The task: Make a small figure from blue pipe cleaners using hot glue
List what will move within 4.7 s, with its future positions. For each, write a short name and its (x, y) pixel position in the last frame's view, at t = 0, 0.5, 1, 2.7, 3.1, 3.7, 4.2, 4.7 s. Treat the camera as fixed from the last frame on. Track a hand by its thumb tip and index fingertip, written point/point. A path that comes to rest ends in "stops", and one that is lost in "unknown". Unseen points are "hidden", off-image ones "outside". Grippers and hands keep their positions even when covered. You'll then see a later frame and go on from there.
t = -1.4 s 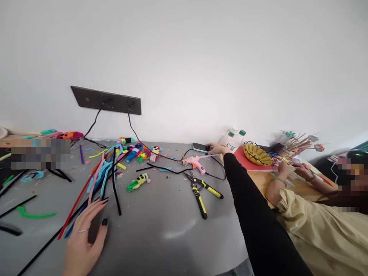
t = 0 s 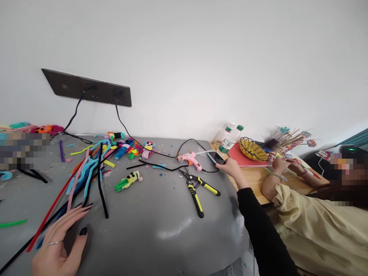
smartphone in a light blue case: (216, 158) (208, 147) (206, 145) (206, 148) (214, 145) (206, 152) (210, 148) (205, 147)
pink hot glue gun: (190, 159) (190, 159) (192, 157) (173, 146) stops
left hand: (83, 228)/(86, 215) (82, 229)/(87, 216) (83, 230)/(89, 217) (85, 228)/(95, 215) (85, 229)/(93, 216) (85, 228)/(94, 216) (84, 228)/(94, 216) (89, 225)/(101, 212)
right hand: (216, 164)/(221, 166) (208, 151)/(213, 152) (204, 155)/(202, 152) (198, 154)/(207, 150) (211, 151)/(217, 143) (206, 158)/(209, 149) (210, 153)/(211, 145) (202, 150)/(201, 143)

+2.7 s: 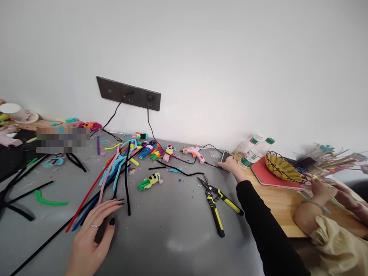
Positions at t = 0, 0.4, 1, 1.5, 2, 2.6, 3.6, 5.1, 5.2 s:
smartphone in a light blue case: (226, 157) (235, 156) (225, 162) (230, 158) (227, 157) (231, 161) stops
light blue pipe cleaner: (117, 168) (117, 168) (117, 168) (117, 168) (117, 168) (117, 164) (120, 157) (72, 160) (48, 157)
red pipe cleaner: (89, 191) (89, 191) (89, 191) (89, 191) (89, 191) (89, 191) (110, 157) (71, 202) (71, 202)
pink pipe cleaner: (105, 177) (105, 177) (105, 177) (105, 177) (105, 177) (105, 177) (116, 156) (108, 185) (108, 185)
black pipe cleaner: (126, 179) (126, 179) (126, 179) (126, 179) (126, 179) (121, 167) (122, 162) (116, 189) (116, 189)
left hand: (111, 219)/(120, 209) (111, 221)/(119, 210) (111, 220)/(120, 209) (110, 220)/(120, 210) (115, 218)/(126, 207) (112, 187)/(111, 194) (113, 175)/(110, 176) (50, 210)/(38, 226) (30, 220)/(22, 236)
right hand: (217, 163)/(227, 159) (232, 162)/(239, 154) (226, 169)/(229, 159) (230, 163)/(232, 155) (223, 159)/(222, 152) (219, 208)/(220, 211) (220, 201)/(219, 192) unknown

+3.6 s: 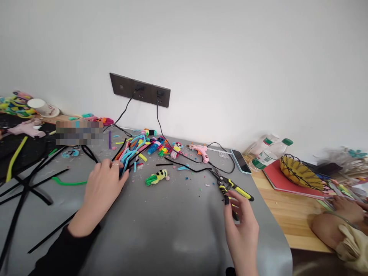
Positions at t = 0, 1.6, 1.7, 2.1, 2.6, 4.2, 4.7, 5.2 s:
light blue pipe cleaner: (129, 153) (85, 152) (64, 147) (131, 135) (200, 207) (225, 257) (227, 254) (179, 194)
red pipe cleaner: (120, 152) (90, 181) stops
pink pipe cleaner: (125, 151) (117, 178) (117, 178) hidden hidden hidden hidden hidden
black pipe cleaner: (131, 157) (124, 182) stops
left hand: (123, 169)/(120, 170) (64, 198)/(54, 212) (45, 205)/(39, 220) (108, 168)/(105, 172) (142, 208)/(149, 217) unknown

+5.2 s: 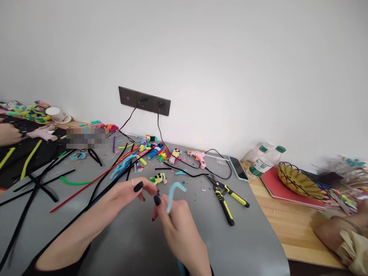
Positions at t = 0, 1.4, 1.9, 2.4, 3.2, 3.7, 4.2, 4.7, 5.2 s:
light blue pipe cleaner: (173, 192) (168, 162) (179, 171) (187, 167) (195, 149) (196, 149) (203, 154) (200, 147) (202, 150)
left hand: (134, 186)/(143, 188) (139, 166)/(134, 167) (148, 186)/(143, 183) unknown
right hand: (157, 199)/(153, 219) (149, 207)/(143, 201) (159, 167)/(158, 176) (167, 160)/(163, 169) (181, 147)/(184, 151) (178, 153)/(179, 156) (183, 152)/(185, 155) (183, 150)/(182, 154) (189, 148)/(185, 157)

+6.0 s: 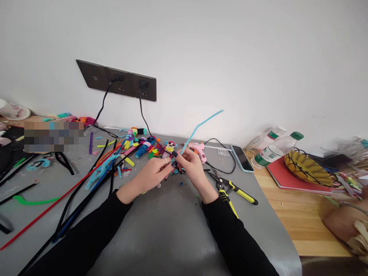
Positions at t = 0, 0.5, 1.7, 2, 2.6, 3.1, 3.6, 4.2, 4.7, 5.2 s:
light blue pipe cleaner: (195, 130) (200, 137) (204, 146) (204, 145) (205, 143) (204, 146) (205, 148) (202, 151) (200, 145) (192, 146)
left hand: (173, 165)/(167, 174) (169, 161)/(172, 159) (168, 159)/(170, 158) (169, 160)/(170, 159) (166, 160)/(168, 161) (165, 159)/(168, 159) (165, 156)/(164, 166) (167, 158)/(168, 164) (168, 160)/(173, 161) (169, 163)/(173, 166)
right hand: (173, 152)/(177, 158) (178, 150)/(180, 155) (178, 150)/(180, 157) (177, 151)/(180, 157) (177, 152)/(178, 156) (180, 149)/(180, 157) (180, 148)/(182, 158) (180, 147)/(179, 164) (178, 147)/(180, 164) (178, 149)/(184, 167)

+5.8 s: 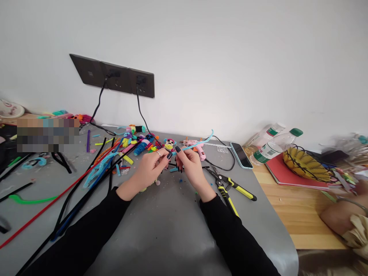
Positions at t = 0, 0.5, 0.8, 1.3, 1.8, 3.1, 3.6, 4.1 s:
light blue pipe cleaner: (194, 145) (194, 144) (190, 141) (190, 140) (193, 142) (210, 140) (210, 139) (201, 136)
green and yellow pipe cleaner figure: hidden hidden (146, 184) (146, 184) (146, 184) (177, 126) (173, 131) (172, 131)
left hand: (169, 156)/(166, 164) (167, 156)/(164, 164) (168, 156)/(163, 166) (170, 157)/(169, 160) (156, 159)/(153, 161) (176, 131)/(175, 124) (173, 124)/(172, 121) (181, 153)/(181, 157)
right hand: (175, 146)/(178, 161) (175, 147)/(178, 160) (180, 145)/(181, 152) (180, 145)/(183, 155) (186, 143)/(189, 153) (204, 142)/(206, 150) (201, 141)/(203, 150) (189, 140)/(192, 150)

